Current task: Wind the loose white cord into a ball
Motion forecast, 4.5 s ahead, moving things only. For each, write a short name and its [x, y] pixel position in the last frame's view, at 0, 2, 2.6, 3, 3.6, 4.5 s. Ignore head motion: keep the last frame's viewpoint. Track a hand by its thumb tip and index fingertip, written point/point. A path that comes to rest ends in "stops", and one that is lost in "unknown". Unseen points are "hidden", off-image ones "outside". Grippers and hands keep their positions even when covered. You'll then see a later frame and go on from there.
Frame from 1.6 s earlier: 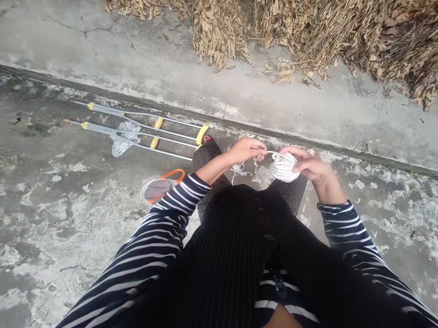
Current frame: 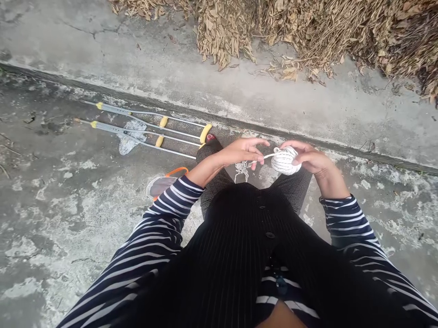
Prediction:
ball of white cord: [286, 160] [372, 144] [370, 147] [355, 148] [356, 136] [365, 132]
left hand: [266, 160]/[272, 150] [252, 101]/[253, 106] [269, 127]/[263, 133] [304, 57]/[306, 66] [258, 64]/[262, 70] [275, 77]/[280, 83]
right hand: [291, 164]/[283, 149] [388, 158]/[378, 112] [385, 155]/[379, 116] [369, 158]/[362, 120] [373, 146]/[364, 105] [379, 144]/[378, 97]

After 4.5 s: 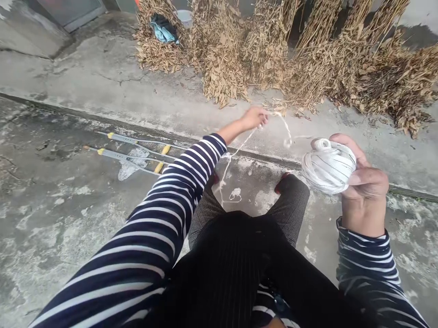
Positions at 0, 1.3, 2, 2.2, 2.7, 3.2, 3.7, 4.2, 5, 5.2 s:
ball of white cord: [329, 167] [299, 165] [289, 176] [286, 173] [283, 175] [287, 169] [290, 165] [295, 158] [270, 162] [263, 167]
left hand: [262, 117]/[267, 121] [267, 153]/[267, 159] [255, 156]/[252, 162] [266, 167]/[272, 157] [260, 154]/[254, 163] [261, 174]/[258, 177] [254, 155]/[253, 160] [260, 166]/[253, 173] [250, 135]/[260, 134] [248, 136]/[253, 140]
right hand: [341, 177]/[332, 140] [307, 170]/[295, 149] [296, 182]/[285, 160] [294, 178]/[285, 159] [286, 181]/[280, 163] [289, 175]/[287, 157] [289, 171]/[291, 154] [289, 164]/[297, 149] [267, 170]/[272, 152] [260, 176]/[261, 160]

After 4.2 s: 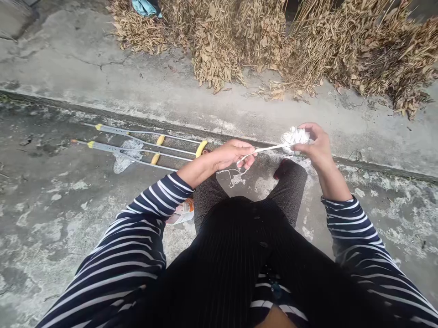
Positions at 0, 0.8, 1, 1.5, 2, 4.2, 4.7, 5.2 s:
ball of white cord: [296, 140] [271, 146] [264, 151] [258, 157] [267, 148] hidden [282, 103] [296, 91]
left hand: [261, 150]/[254, 158] [250, 117]/[260, 115] [247, 119]/[252, 123] [247, 141]/[242, 147] [259, 152]/[263, 147] [249, 141]/[252, 133] [258, 134]/[262, 139] [260, 146]/[265, 142]
right hand: [290, 147]/[298, 131] [267, 154]/[272, 136] [261, 160]/[262, 144] [260, 165]/[260, 147] [270, 154]/[269, 136] unknown

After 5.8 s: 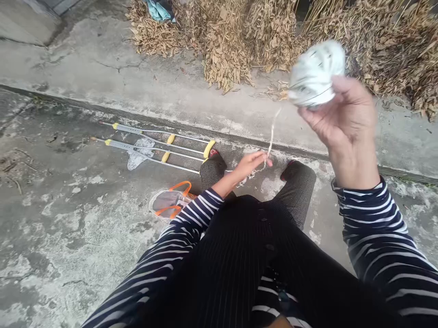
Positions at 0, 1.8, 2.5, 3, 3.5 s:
ball of white cord: [318, 75] hidden [298, 92] [283, 104] [302, 87]
left hand: [270, 155]/[272, 161] [270, 141]/[271, 136] [268, 143]/[270, 152] [284, 121]/[280, 120] [273, 143]/[273, 144]

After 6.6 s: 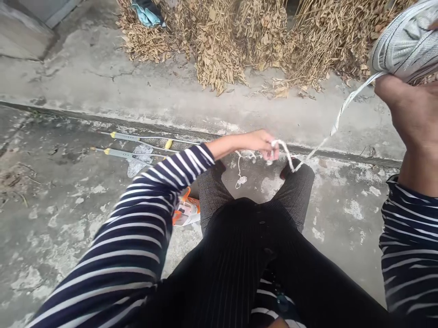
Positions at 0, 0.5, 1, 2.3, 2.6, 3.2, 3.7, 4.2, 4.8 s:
ball of white cord: hidden [376, 61] hidden [338, 77] [312, 86] [294, 96] [296, 110] [288, 112] [281, 120]
left hand: [270, 148]/[274, 147] [284, 67]/[292, 71] [242, 142]/[242, 142] [262, 135]/[263, 135] [296, 129]/[294, 127] [286, 134]/[282, 132] [269, 135]/[269, 146] [268, 141]/[268, 131] [272, 130]/[271, 143]

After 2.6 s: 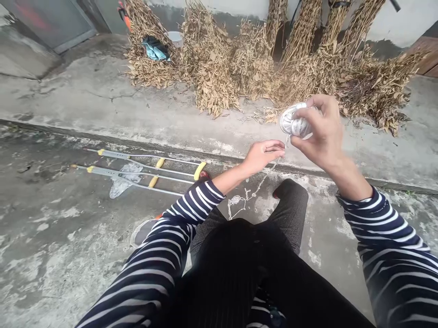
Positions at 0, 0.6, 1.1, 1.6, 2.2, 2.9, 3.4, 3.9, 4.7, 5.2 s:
ball of white cord: [297, 120] [283, 127] [285, 137] [279, 138] [273, 145] [300, 127] hidden hidden [337, 117] [327, 124]
left hand: [286, 153]/[285, 151] [278, 156]/[274, 154] [264, 158]/[264, 168] [262, 162]/[262, 153] [266, 154]/[265, 164] [251, 181]/[247, 186] [243, 136]/[249, 136] [237, 147]/[237, 148] [239, 122]/[241, 120] [246, 166]/[249, 166]
right hand: [289, 132]/[290, 117] [274, 140]/[277, 121] [276, 146]/[279, 134] [270, 148]/[272, 137] [268, 155]/[268, 144] [289, 138]/[293, 127] unknown

